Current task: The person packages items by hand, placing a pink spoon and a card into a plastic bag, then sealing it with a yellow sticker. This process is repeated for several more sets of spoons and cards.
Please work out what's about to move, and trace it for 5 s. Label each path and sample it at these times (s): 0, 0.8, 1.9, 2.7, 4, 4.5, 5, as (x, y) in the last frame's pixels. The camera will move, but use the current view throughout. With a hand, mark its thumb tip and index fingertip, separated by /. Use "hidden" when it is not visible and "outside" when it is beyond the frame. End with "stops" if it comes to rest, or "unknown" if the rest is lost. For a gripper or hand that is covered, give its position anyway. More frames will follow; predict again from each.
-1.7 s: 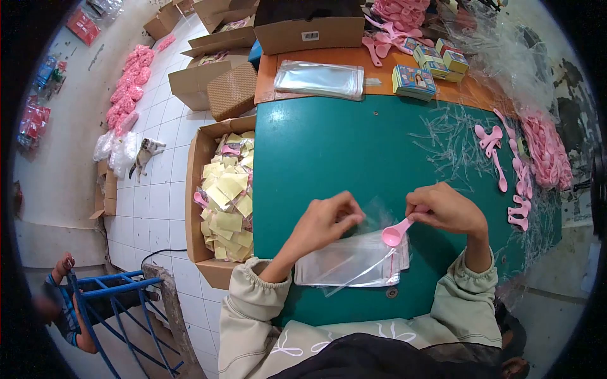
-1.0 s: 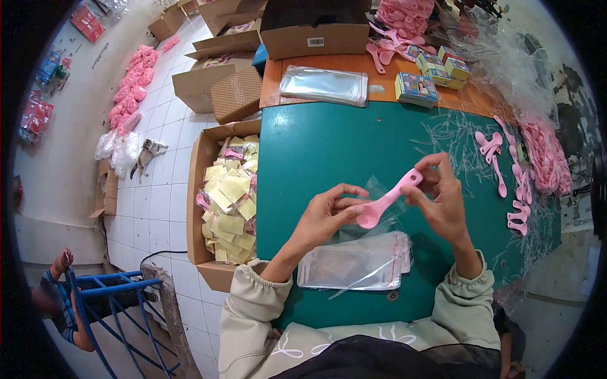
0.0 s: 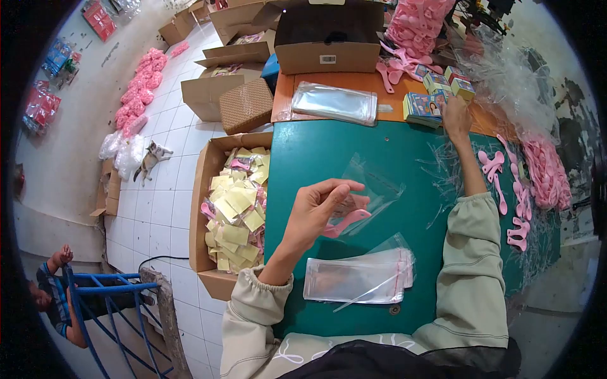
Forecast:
pink plastic spoon: (345, 223) (357, 228) (371, 203) hidden hidden hidden (360, 204)
clear plastic bag: (364, 197) (375, 211) (382, 196) (349, 186) (348, 182) (349, 186) (350, 194)
picture card with yellow back: (425, 105) (395, 209) (369, 192) (348, 173) (349, 169) (348, 175) (349, 177)
left hand: (346, 184)/(359, 187) (363, 203)/(368, 202) (335, 206)/(341, 195) (344, 220)/(334, 182) (338, 222)/(336, 192) (340, 216)/(334, 191) (341, 212)/(340, 186)
right hand: (442, 102)/(450, 103) (418, 201)/(420, 188) (393, 189)/(393, 187) (360, 218)/(355, 207) (351, 225)/(350, 214) (347, 235)/(348, 227) (458, 170)/(458, 167)

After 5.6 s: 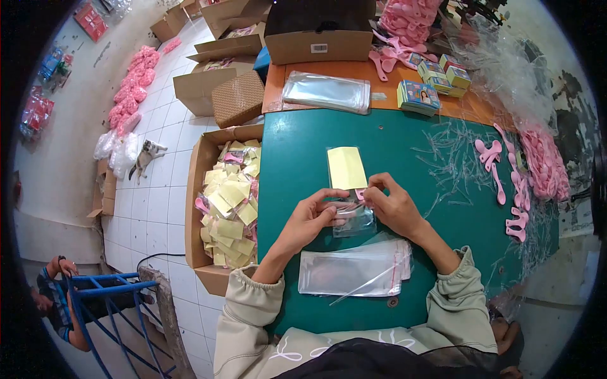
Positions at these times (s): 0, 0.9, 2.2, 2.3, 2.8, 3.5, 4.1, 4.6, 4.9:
clear plastic bag: (350, 188) (346, 176) (210, 205) stops
picture card with yellow back: (347, 168) (345, 172) (211, 205) stops
pink plastic spoon: (498, 184) (498, 184) (501, 165) (489, 161) (428, 183) (406, 196) (387, 219) (340, 234) (318, 224)
clear plastic bag: hidden hidden (369, 253) (371, 252) (366, 252) (365, 229) (377, 221) (354, 198) (332, 193)
left hand: (337, 208)/(347, 195) (338, 201)/(332, 195) (371, 240)/(360, 230) (379, 241)/(367, 231) (372, 249)/(367, 235) (365, 228)/(363, 210) (370, 214)/(373, 201) (333, 194)/(355, 199) (303, 181)/(329, 183)
right hand: (367, 204)/(366, 194) (369, 188)/(372, 186) (503, 152)/(507, 145) (495, 146)/(495, 140) (447, 162)/(446, 152) (429, 176)/(435, 167) (402, 199)/(411, 189) (418, 197)/(397, 199) (491, 135)/(487, 132)

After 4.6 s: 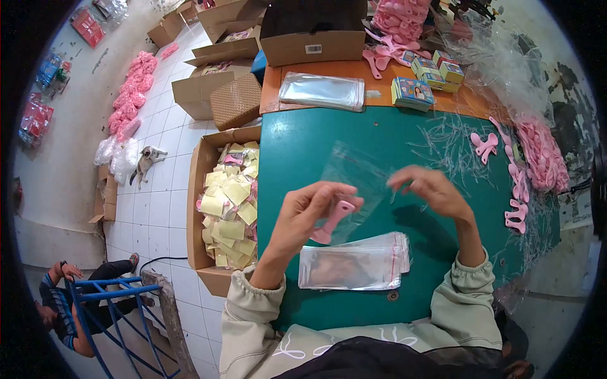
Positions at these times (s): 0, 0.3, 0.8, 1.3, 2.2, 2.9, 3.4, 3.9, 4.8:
pink plastic spoon: (333, 221) (312, 212) (316, 200) (333, 215) (337, 220) (337, 223) (340, 227) (346, 232) (337, 231)
clear plastic bag: (349, 189) (327, 185) (327, 181) (346, 191) (350, 201) (348, 206) (359, 209) (362, 219) (357, 214)
picture card with yellow back: (413, 90) (413, 90) (412, 89) (399, 159) (398, 176) (390, 194) (379, 203) (362, 218) (354, 212)
left hand: (328, 186)/(350, 192) (299, 174)/(324, 176) (298, 181)/(320, 177) (340, 183)/(354, 190) (345, 191)/(355, 199) (346, 194)/(356, 203) (352, 207)/(353, 210) (359, 210)/(362, 205) (350, 203)/(347, 206)
right hand: (412, 187)/(393, 191) (485, 127)/(481, 124) (426, 89)/(437, 96) (425, 156)/(420, 146) (423, 171)/(424, 164) (417, 185)/(421, 180) (406, 195)/(410, 188) (387, 212)/(391, 203) (388, 195)/(391, 195)

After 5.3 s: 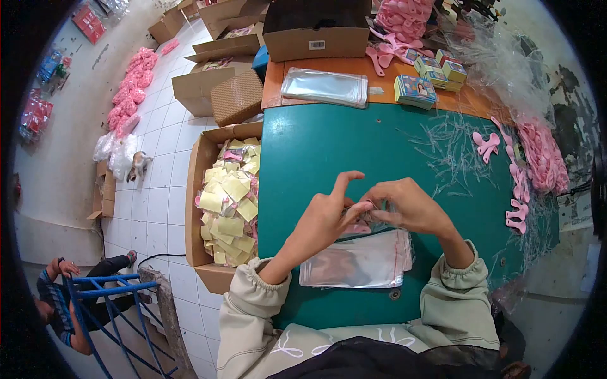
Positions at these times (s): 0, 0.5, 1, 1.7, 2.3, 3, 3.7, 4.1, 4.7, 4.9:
pink plastic spoon: (357, 228) (360, 196) (350, 146) (358, 179) (362, 202) (358, 199) (361, 201) (361, 202) hidden hidden
clear plastic bag: (370, 218) (373, 189) (361, 154) (344, 178) (345, 191) (345, 191) (344, 176) (344, 176) (219, 174) (242, 199)
picture card with yellow back: (372, 212) (363, 182) (357, 149) (344, 165) (342, 177) (341, 172) (343, 173) (344, 172) (219, 172) (242, 199)
left hand: (368, 204)/(360, 182) (330, 199)/(331, 170) (332, 190)/(327, 168) (337, 208)/(328, 176) (339, 208)/(336, 177) (328, 213)/(342, 210) (339, 208)/(333, 205) (338, 205)/(333, 198) (210, 209)/(205, 197) (212, 221)/(207, 212)
right hand: (370, 216)/(368, 204) (395, 187)/(397, 183) (376, 183)/(379, 164) (347, 221)/(350, 211) (380, 235)/(384, 224) (364, 207)/(364, 199) (366, 194)/(369, 195) (366, 194)/(367, 184) (496, 135)/(501, 135) (491, 135)/(500, 135)

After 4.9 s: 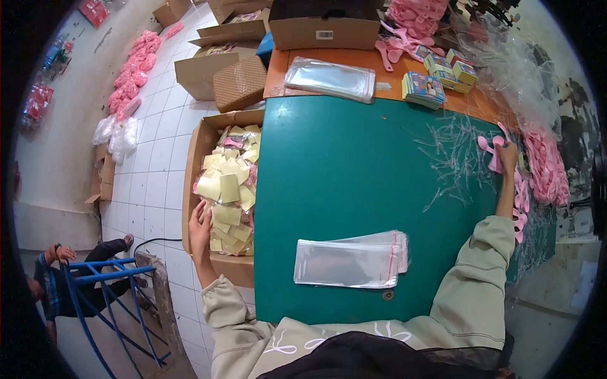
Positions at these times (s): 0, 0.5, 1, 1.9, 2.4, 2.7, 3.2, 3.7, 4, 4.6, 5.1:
pink plastic spoon: (496, 156) (436, 153) (384, 157) (381, 167) (399, 241) (401, 243) (400, 244) (403, 225) (380, 238) (333, 222) (324, 208)
clear plastic bag: hidden hidden hidden (353, 256) (361, 242) (360, 239) (361, 224) (358, 224) (366, 223) (354, 197) (348, 185)
pink plastic spoon: (487, 146) (471, 161) (484, 134) stops
left hand: (209, 210)/(204, 201) (284, 190)/(286, 172) (304, 209)/(304, 194) (363, 248)/(365, 234) (361, 230)/(359, 224) (354, 227)/(354, 217) (356, 232)/(359, 214) (356, 233)/(357, 210) (364, 227)/(371, 203) (345, 184)/(362, 184) (337, 173)/(351, 173)
right hand: (496, 141)/(505, 141) (476, 148)/(476, 145) (499, 144)/(500, 136) (401, 161)/(398, 155) (424, 233)/(417, 228) (425, 235)/(418, 229) (416, 232)/(424, 219) (428, 212)/(450, 193) (402, 218)/(423, 198) (434, 79)/(428, 83) (444, 81)/(450, 84)

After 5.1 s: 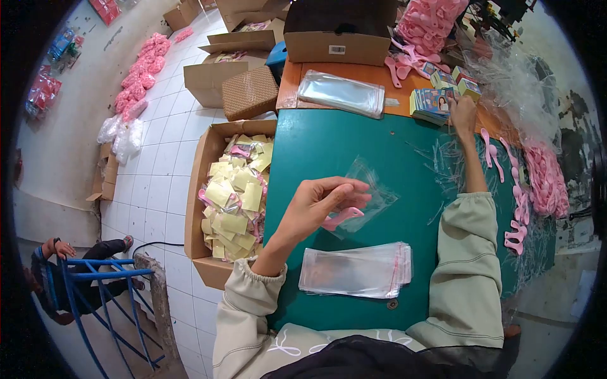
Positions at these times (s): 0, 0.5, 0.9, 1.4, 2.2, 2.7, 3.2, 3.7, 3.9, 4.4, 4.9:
pink plastic spoon: (342, 217) (347, 221) (358, 242) (367, 213) (359, 196) (362, 198) (357, 205) (366, 200) (369, 200) (367, 205) (357, 210)
clear plastic bag: (360, 197) (362, 207) (370, 231) (379, 207) (347, 182) (349, 186) (347, 194) (355, 195) (357, 193) (351, 183) (345, 186)
picture card with yellow back: (432, 101) (399, 198) (374, 230) (375, 203) (347, 169) (346, 173) (346, 177) (351, 175) (352, 176) (351, 177) (346, 181)
left hand: (351, 185)/(363, 185) (358, 197)/(367, 197) (372, 223)/(376, 190) (343, 215)/(346, 172) (335, 210)/(327, 183) (338, 216)/(335, 189) (335, 212)/(341, 193) (337, 210)/(346, 203) (341, 218)/(344, 211) (344, 212)/(338, 204) (334, 212)/(330, 188)
right hand: (449, 98)/(455, 101) (419, 193)/(418, 180) (385, 234)/(388, 219) (396, 206)/(409, 203) (358, 226)/(359, 213) (349, 235)/(352, 226) (456, 167)/(457, 166) (371, 212)/(375, 202) (375, 211)/(379, 204) (372, 199)/(374, 197) (380, 200)/(376, 186)

